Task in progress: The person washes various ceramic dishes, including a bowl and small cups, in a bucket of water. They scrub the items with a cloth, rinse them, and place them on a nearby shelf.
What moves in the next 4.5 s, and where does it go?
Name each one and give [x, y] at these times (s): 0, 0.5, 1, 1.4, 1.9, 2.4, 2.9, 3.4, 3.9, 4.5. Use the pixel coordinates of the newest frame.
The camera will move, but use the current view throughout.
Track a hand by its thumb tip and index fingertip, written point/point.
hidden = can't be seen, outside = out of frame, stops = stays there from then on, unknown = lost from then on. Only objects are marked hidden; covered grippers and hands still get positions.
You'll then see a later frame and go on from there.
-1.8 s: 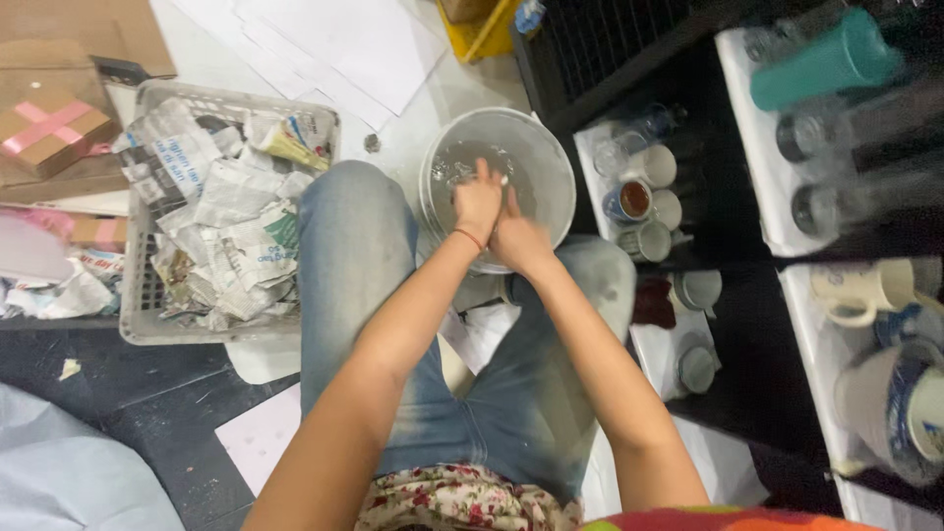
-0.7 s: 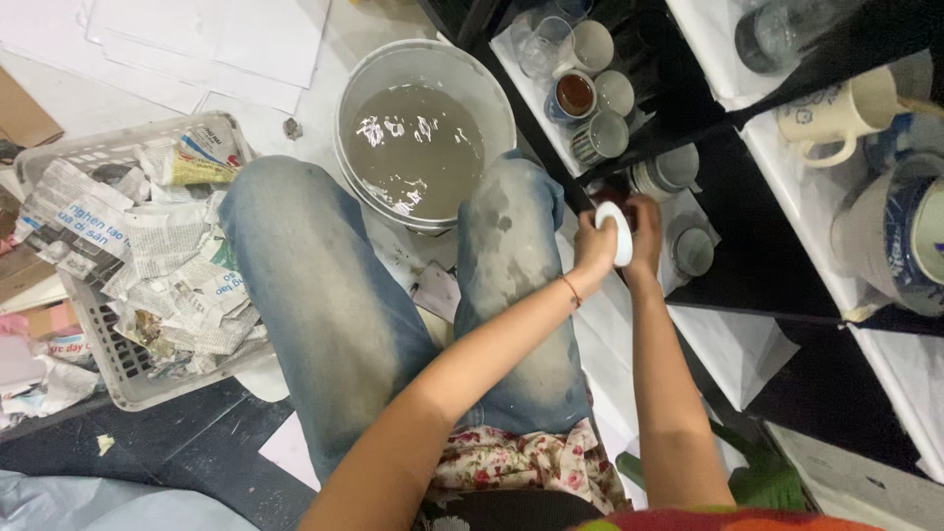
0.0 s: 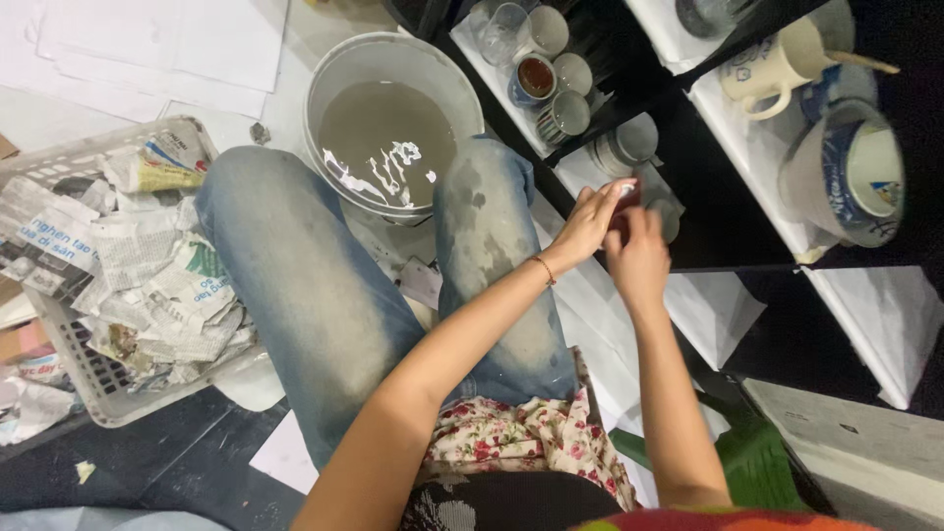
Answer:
blue-and-white floral ceramic lid: [627, 190] [553, 105] [390, 40] [376, 30] [401, 33] [343, 60] [357, 13] [404, 98] [375, 66] [377, 67]
maroon cloth: [624, 215] [544, 136] outside outside outside [333, 24] [311, 13] outside [365, 28] [352, 24]
left hand: [611, 195]/[624, 196] [527, 116]/[554, 108] [337, 7]/[380, 20] [343, 4]/[359, 14] [332, 31]/[393, 27] [318, 23]/[327, 1] [326, 2]/outside [384, 58]/[407, 48] [323, 26]/[374, 18] [343, 34]/[375, 21]
right hand: [612, 229]/[622, 212] [536, 145]/[543, 127] outside [393, 20]/outside [418, 29]/outside [351, 124]/[357, 63] [325, 31]/[349, 12] [339, 13]/[359, 2] [377, 39]/[385, 33] [370, 19]/[381, 11]

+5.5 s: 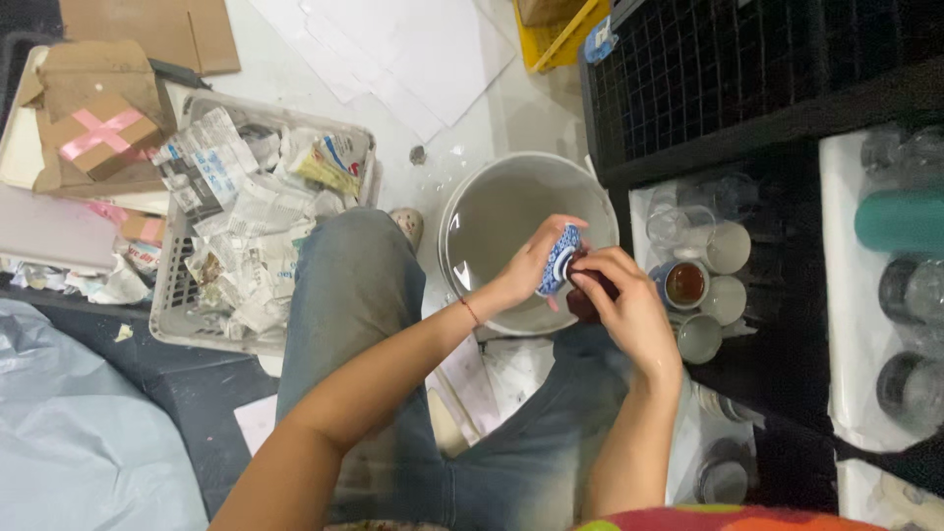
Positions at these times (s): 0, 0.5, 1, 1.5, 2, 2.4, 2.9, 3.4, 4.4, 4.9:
blue-and-white floral ceramic lid: [559, 261] [587, 233] [611, 242] [560, 244] [646, 468] [711, 488] [742, 487] [740, 473] stops
maroon cloth: [590, 286] [560, 291] [623, 275] [608, 247] [613, 522] outside [646, 458] [644, 420] [700, 429] [695, 401]
left hand: [556, 220]/[585, 221] [569, 197]/[589, 206] [584, 210]/[602, 206] [569, 217]/[594, 211] [667, 440]/[672, 420] [706, 509]/[700, 473] [729, 483]/[718, 473] [728, 455]/[716, 459] [714, 421]/[696, 410] [713, 399]/[704, 388]
right hand: [582, 281]/[583, 267] [646, 250]/[619, 222] [605, 241]/[620, 254] [612, 238]/[635, 220] [665, 467]/[648, 462] [698, 516]/[677, 501] [721, 481]/[712, 459] [723, 449]/[708, 433] [712, 450]/[699, 425] [722, 402]/[768, 395]

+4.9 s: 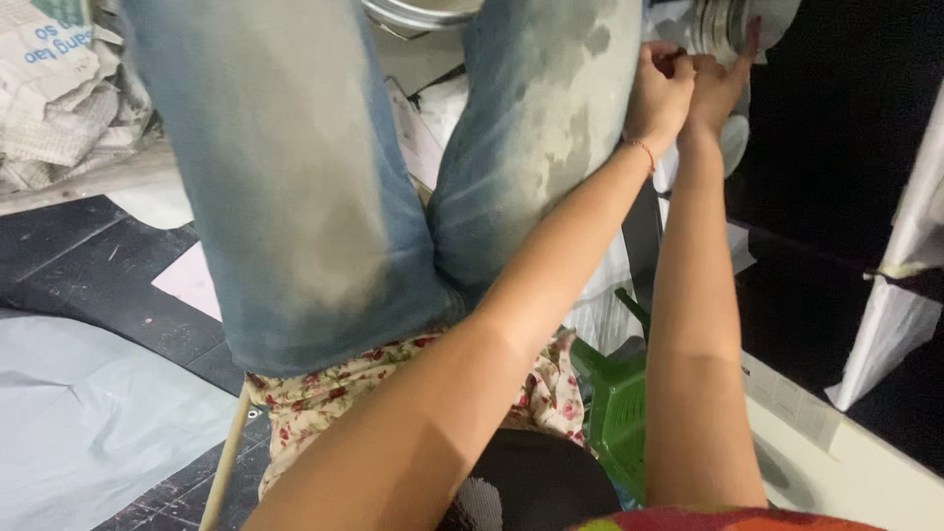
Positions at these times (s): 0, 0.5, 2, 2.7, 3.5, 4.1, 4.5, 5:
blue-and-white patterned ceramic lid: [770, 21] [770, 21] outside outside outside outside outside outside
maroon cloth: [667, 62] [685, 63] outside outside outside stops
left hand: [688, 55]/[674, 49] [710, 55]/[703, 56] outside unknown
right hand: [698, 62]/[756, 21] [739, 47]/[745, 46] outside outside outside outside outside outside

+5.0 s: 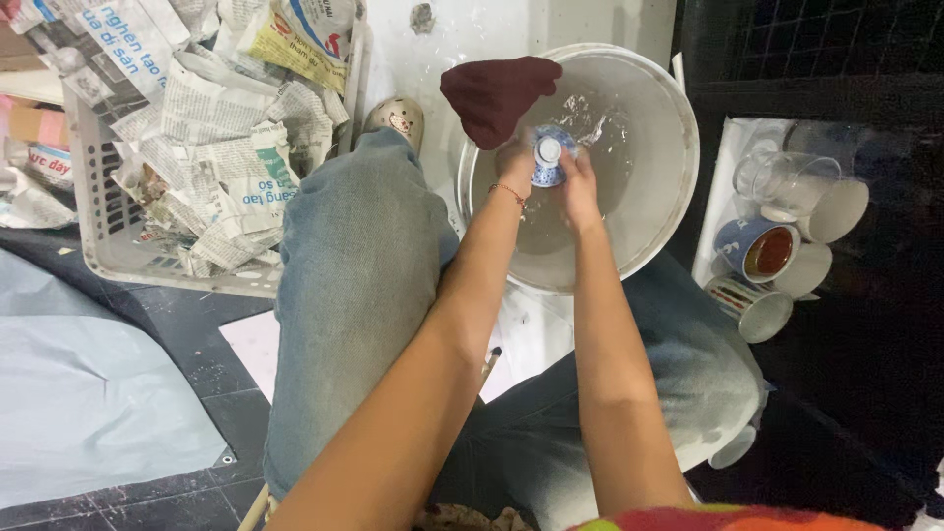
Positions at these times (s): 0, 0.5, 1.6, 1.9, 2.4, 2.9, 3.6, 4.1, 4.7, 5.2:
blue-and-white patterned ceramic lid: [547, 155] [551, 158] [559, 174] [578, 162] [520, 203] [574, 239] [650, 210] [626, 240] [698, 282] [699, 250]
maroon cloth: [496, 96] [496, 96] [496, 96] [496, 96] [496, 96] [667, 154] [599, 206] [626, 195] [715, 204] [691, 241]
left hand: [536, 121]/[535, 137] [541, 124]/[537, 129] [541, 149]/[538, 160] [590, 146]/[593, 157] [566, 222]/[569, 195] [573, 220]/[582, 219] [636, 200]/[662, 182] [629, 198]/[654, 169] [707, 291]/[758, 246] [672, 221]/[719, 229]
right hand: [571, 152]/[561, 145] [561, 168]/[572, 146] [571, 164]/[564, 164] [586, 204]/[588, 190] [516, 195]/[526, 137] [733, 229]/[748, 237] [617, 262]/[632, 257] [671, 243]/[696, 234] [721, 273]/[762, 227] [730, 318]/[765, 338]

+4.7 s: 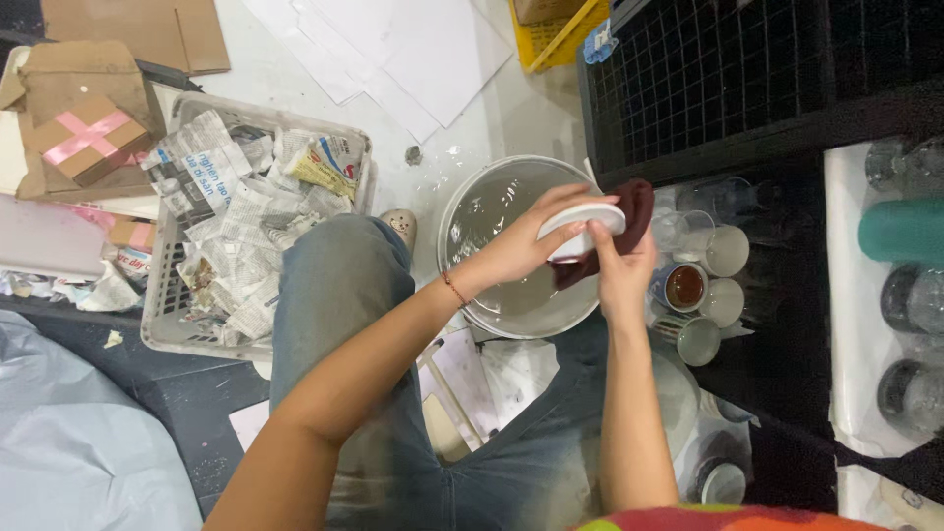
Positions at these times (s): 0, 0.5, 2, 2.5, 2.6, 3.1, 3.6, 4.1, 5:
blue-and-white patterned ceramic lid: [581, 230] [585, 218] [576, 213] [549, 202] [550, 199] [572, 204] [573, 202] [580, 215] [570, 197]
maroon cloth: [625, 224] [608, 246] [610, 218] [581, 227] [578, 226] [585, 257] [636, 224] [654, 231] [588, 214]
left hand: [583, 229]/[603, 195] [559, 196]/[596, 206] [559, 202]/[590, 177] [522, 170]/[567, 161] [527, 171]/[567, 160] [566, 209]/[587, 176] [554, 167]/[600, 153] [582, 191]/[610, 181] [569, 204]/[578, 172]
right hand: [594, 222]/[614, 194] [602, 246]/[610, 238] [590, 219]/[602, 200] [575, 222]/[584, 207] [573, 230]/[578, 210] [585, 234]/[585, 231] [653, 215]/[618, 187] [674, 221]/[656, 180] [585, 214]/[601, 181]

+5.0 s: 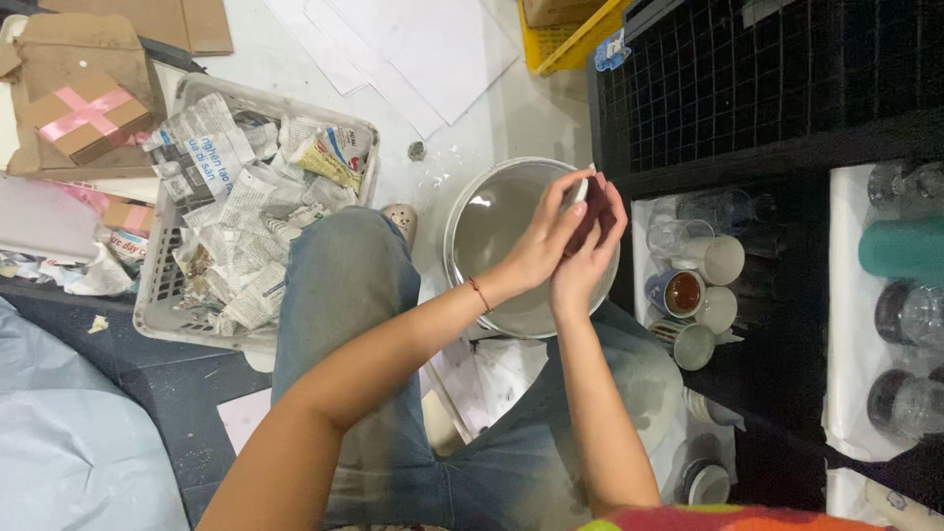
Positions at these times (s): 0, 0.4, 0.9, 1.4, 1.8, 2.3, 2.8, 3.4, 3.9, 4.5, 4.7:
blue-and-white patterned ceramic lid: [578, 198] [562, 199] [574, 219] [572, 222] [569, 243] [572, 233] [576, 222] [603, 336] [618, 496] [647, 447] [641, 423]
maroon cloth: [590, 215] [592, 211] [623, 238] [591, 241] [642, 245] [563, 240] [550, 265] [610, 429] outside [631, 522] [630, 489]
left hand: [578, 204]/[586, 173] [547, 170]/[578, 162] [561, 173]/[576, 181] [567, 198]/[570, 187] [552, 195]/[578, 203] [554, 181]/[610, 182] [572, 216]/[605, 229] [594, 301]/[602, 307] [623, 474]/[629, 465] [653, 457]/[656, 454] [648, 437]/[644, 421]
right hand: [592, 215]/[608, 183] [581, 219]/[616, 179] [636, 224]/[614, 208] [602, 240]/[606, 229] [697, 236]/[655, 224] [586, 248]/[592, 221] [553, 269]/[563, 240] [608, 433]/[634, 388] outside [629, 520]/[651, 530] [621, 483]/[640, 495]

